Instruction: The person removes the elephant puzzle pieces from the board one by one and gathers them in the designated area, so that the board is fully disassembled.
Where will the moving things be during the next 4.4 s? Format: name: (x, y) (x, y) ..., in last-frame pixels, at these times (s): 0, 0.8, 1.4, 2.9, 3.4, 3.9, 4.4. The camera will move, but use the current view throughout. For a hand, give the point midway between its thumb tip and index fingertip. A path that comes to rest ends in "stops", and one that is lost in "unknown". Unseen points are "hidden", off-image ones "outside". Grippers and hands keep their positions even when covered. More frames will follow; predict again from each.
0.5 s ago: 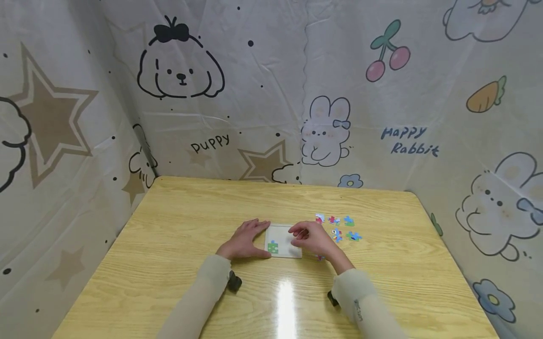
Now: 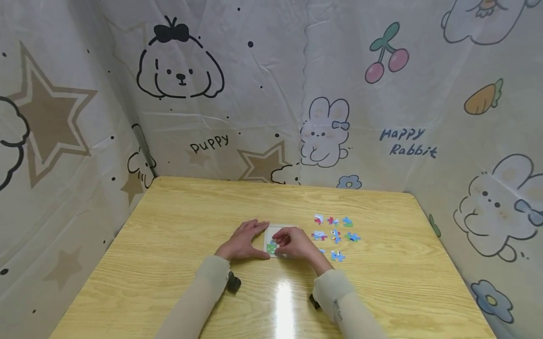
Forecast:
green puzzle piece: (271, 248) (272, 248) (272, 247) (288, 245) (313, 245) (338, 250) (353, 251)
right hand: (274, 243) (273, 246) (272, 247) (288, 243) (313, 244) (336, 248) (351, 250)

